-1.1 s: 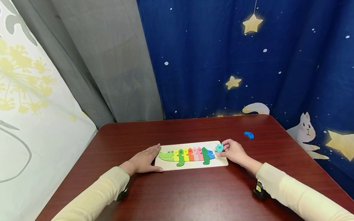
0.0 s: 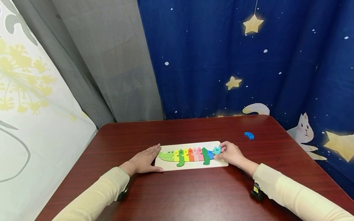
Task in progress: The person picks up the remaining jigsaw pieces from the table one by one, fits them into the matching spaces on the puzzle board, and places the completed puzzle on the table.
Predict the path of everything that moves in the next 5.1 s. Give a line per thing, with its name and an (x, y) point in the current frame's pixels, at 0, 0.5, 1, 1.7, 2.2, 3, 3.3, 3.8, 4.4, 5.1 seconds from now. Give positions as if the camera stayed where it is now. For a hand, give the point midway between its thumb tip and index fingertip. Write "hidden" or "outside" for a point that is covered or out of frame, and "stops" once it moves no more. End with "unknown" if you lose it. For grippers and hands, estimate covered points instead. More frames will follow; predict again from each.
right hand: (214, 153) (214, 153) (214, 154) (214, 154) (214, 155) (215, 153) (217, 150) (224, 142) (235, 135) (247, 130)

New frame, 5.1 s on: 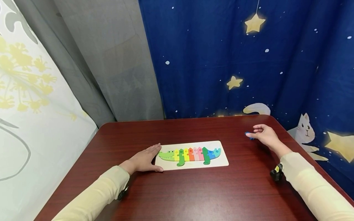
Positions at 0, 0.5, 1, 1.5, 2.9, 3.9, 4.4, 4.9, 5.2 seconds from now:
blue tail puzzle piece: (249, 135) (249, 135) (249, 135) (249, 135) (250, 135) (249, 133) (246, 130) (241, 130) (237, 130)
right hand: (248, 130) (253, 131) (252, 134) (249, 136) (248, 137) (246, 135) (242, 133) (238, 132) (234, 132)

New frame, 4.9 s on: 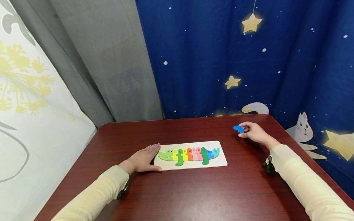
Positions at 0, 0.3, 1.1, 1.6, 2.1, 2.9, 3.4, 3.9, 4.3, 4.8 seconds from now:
blue tail puzzle piece: (239, 129) (234, 129) (223, 134) (219, 137) (215, 139) (214, 143) stops
right hand: (237, 131) (232, 132) (221, 136) (217, 139) (213, 142) (212, 145) stops

